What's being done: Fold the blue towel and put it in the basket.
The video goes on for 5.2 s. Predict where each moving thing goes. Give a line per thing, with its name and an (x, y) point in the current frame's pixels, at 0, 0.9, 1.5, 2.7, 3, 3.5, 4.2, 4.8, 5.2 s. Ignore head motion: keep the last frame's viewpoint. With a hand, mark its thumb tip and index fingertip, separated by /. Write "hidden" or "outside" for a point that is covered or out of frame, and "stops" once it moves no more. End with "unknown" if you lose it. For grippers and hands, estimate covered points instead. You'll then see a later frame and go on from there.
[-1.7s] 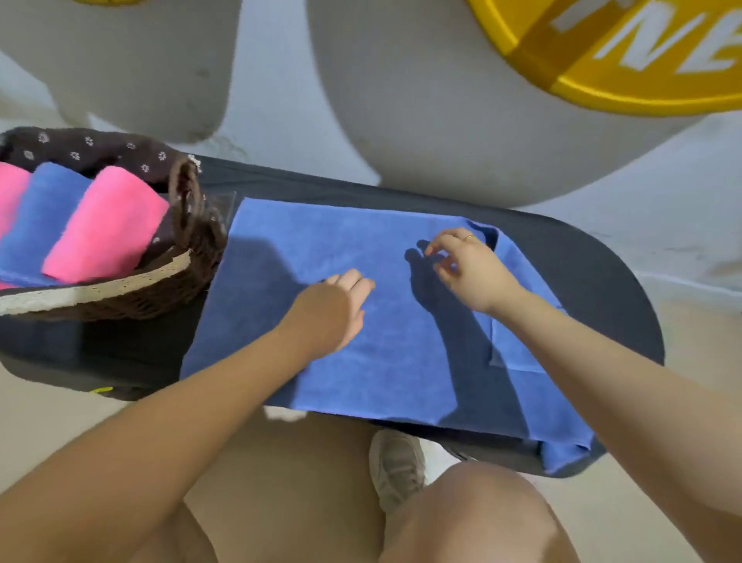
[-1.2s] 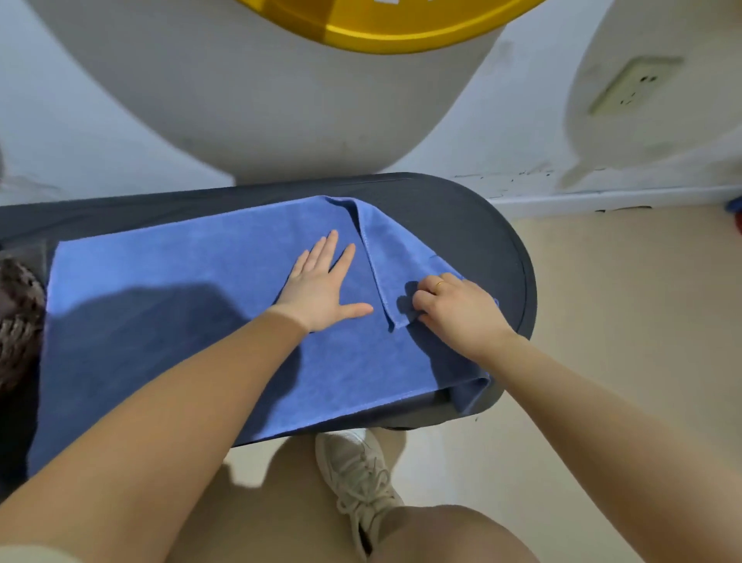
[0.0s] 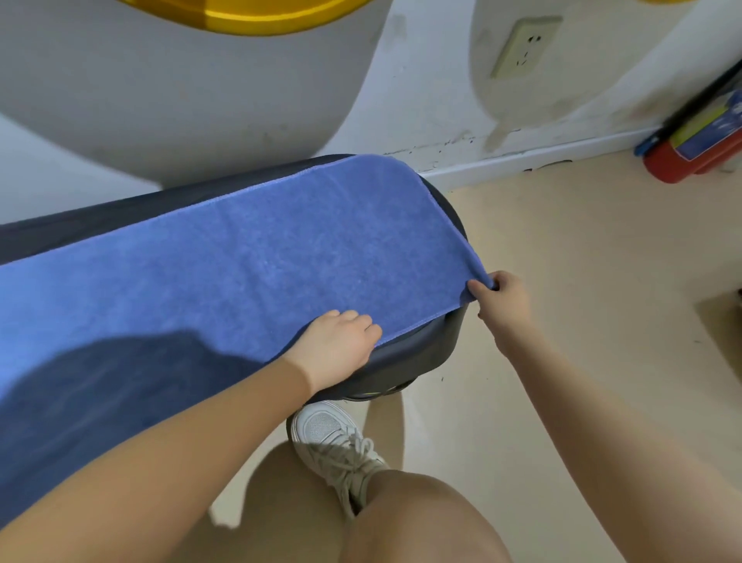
blue towel: (232, 296) (246, 299) (213, 311) (147, 368) (155, 360) (149, 360) (134, 368) (128, 362) (158, 353)
left hand: (344, 374)/(347, 361) (427, 239)/(428, 259) (377, 263)/(372, 277) outside outside outside outside (11, 381)/(26, 376) (24, 287)/(46, 260)
right hand: (476, 284)/(479, 292) (428, 252)/(421, 266) (408, 183)/(405, 189) outside (10, 271)/(15, 260) (2, 268)/(5, 262) outside (80, 242)/(102, 237) (217, 211)/(222, 218)

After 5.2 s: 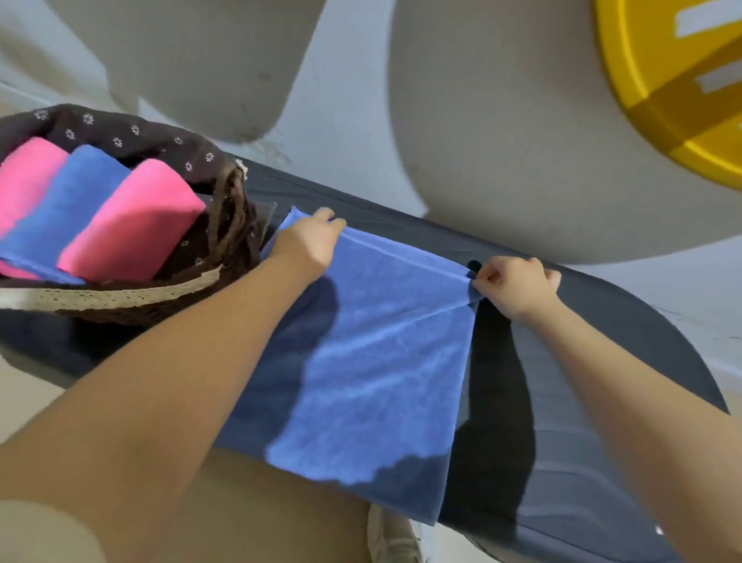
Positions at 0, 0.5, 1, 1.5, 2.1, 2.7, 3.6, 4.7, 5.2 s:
blue towel: (354, 360) (365, 348) (408, 315) (410, 315) (427, 338) (429, 345) (415, 391) (410, 385) (418, 352)
left hand: (310, 243)/(331, 229) (342, 212)/(333, 214) (367, 182)/(381, 151) (270, 318)/(261, 321) (301, 341)/(286, 347) (310, 368)/(285, 378) (254, 401)/(240, 365) (422, 231)/(412, 231) (390, 202)/(402, 186)
right hand: (480, 275)/(476, 281) (508, 239)/(512, 248) (555, 234)/(551, 210) (501, 411)/(515, 406) (519, 470)/(520, 483) (539, 486)/(541, 498) (500, 535)/outside (568, 312)/(572, 323) (581, 279)/(578, 263)

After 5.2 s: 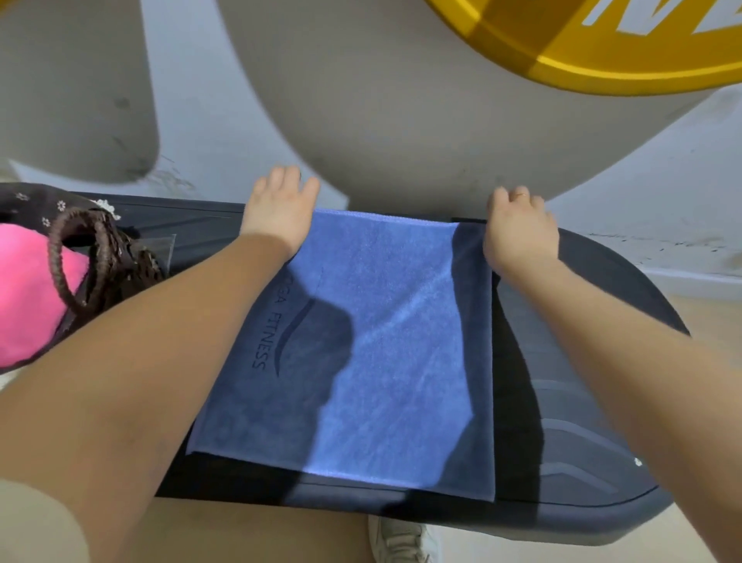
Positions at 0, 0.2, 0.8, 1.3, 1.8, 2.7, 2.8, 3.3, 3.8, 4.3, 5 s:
blue towel: (365, 348) (365, 352) (372, 349) (361, 341) (350, 348) (345, 341) (345, 340) (339, 348) (363, 358) (378, 312) (367, 308)
left hand: (292, 200)/(303, 181) (352, 252)/(347, 217) (359, 274)/(332, 226) (287, 435)/(274, 379) (348, 456)/(351, 415) (312, 442)/(337, 408) (292, 430)/(327, 403) (222, 411)/(262, 392) (250, 312)/(245, 314) (276, 237)/(252, 250) (348, 258)/(345, 218)
right hand: (506, 228)/(501, 213) (372, 323)/(374, 280) (466, 247)/(487, 211) (434, 456)/(443, 425) (495, 460)/(457, 451) (522, 496)/(489, 472) (494, 475)/(506, 478) (514, 470)/(524, 504) (510, 365)/(525, 381) (500, 275)/(499, 276) (431, 266)/(443, 251)

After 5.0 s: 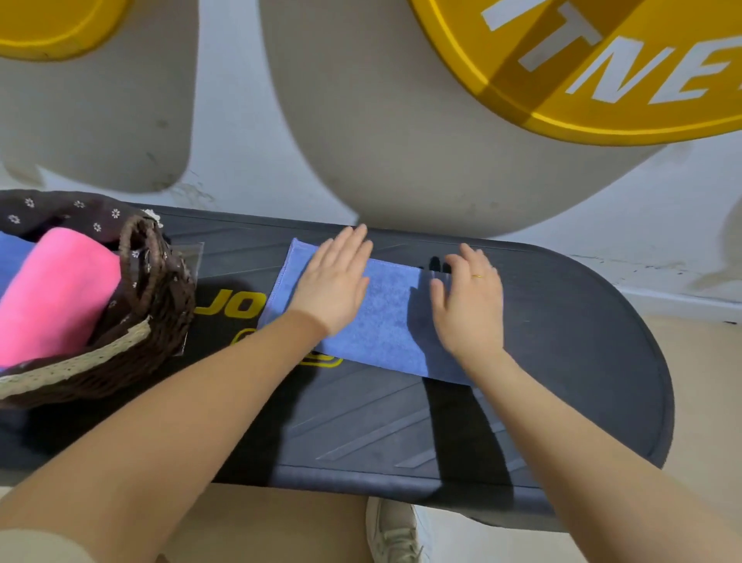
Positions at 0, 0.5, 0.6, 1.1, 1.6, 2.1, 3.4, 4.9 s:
blue towel: (380, 313) (387, 318) (388, 319) (385, 314) (406, 328) (378, 320) (379, 321) (338, 318)
left hand: (365, 269)/(362, 234) (366, 349)/(351, 272) (367, 352)/(351, 271) (417, 341)/(419, 290) (448, 300)/(448, 272) (350, 303)/(360, 304) (376, 351)/(367, 283) (337, 311)/(327, 266)
right hand: (438, 278)/(448, 265) (456, 334)/(488, 303) (462, 342)/(494, 311) (465, 331)/(473, 335) (470, 303)/(467, 295) (374, 329)/(364, 313) (403, 347)/(415, 313) (326, 289)/(345, 260)

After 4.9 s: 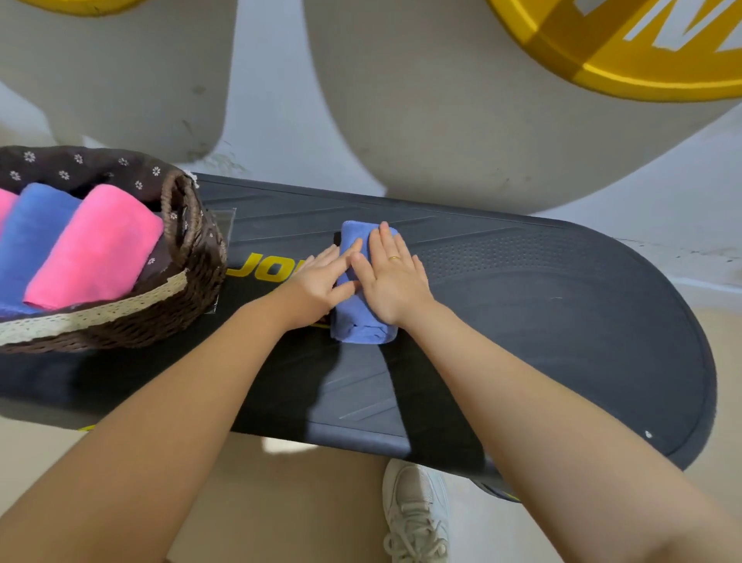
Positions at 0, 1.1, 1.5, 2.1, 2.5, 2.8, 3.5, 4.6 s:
blue towel: (365, 284) (346, 246) (135, 181) (138, 245) (138, 253) (109, 252) (122, 236) outside
left hand: (365, 277)/(355, 234) (332, 281)/(326, 178) (111, 221)/(63, 163) (118, 281)/(81, 251) (136, 283)/(104, 265) (68, 224)/(43, 215) (55, 240)/(11, 209) unknown
right hand: (354, 254)/(374, 228) (341, 279)/(344, 249) (160, 176)/(115, 151) (154, 224)/(126, 229) (141, 213)/(114, 192) (80, 223)/(124, 217) (95, 252)/(146, 211) outside

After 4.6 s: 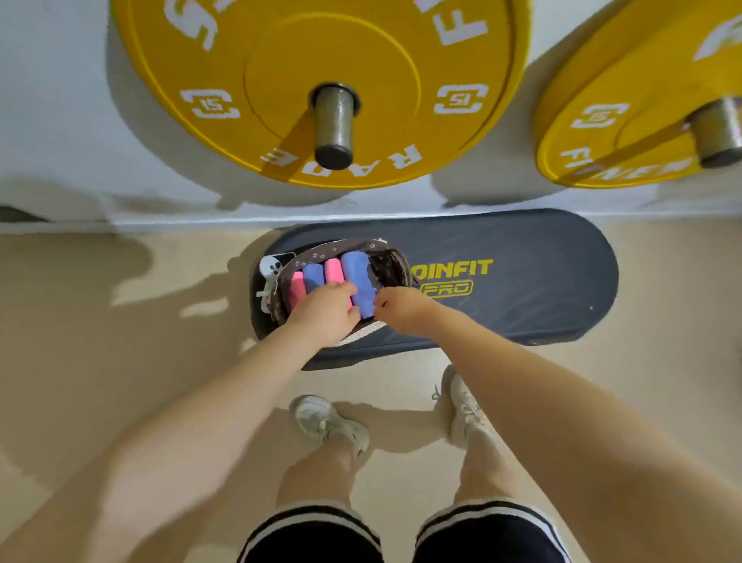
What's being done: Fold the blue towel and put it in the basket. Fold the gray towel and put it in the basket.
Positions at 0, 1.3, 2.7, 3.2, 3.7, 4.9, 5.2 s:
left hand: (353, 303)/(350, 297) outside outside outside outside outside outside
right hand: (380, 308)/(380, 313) outside outside outside outside outside outside

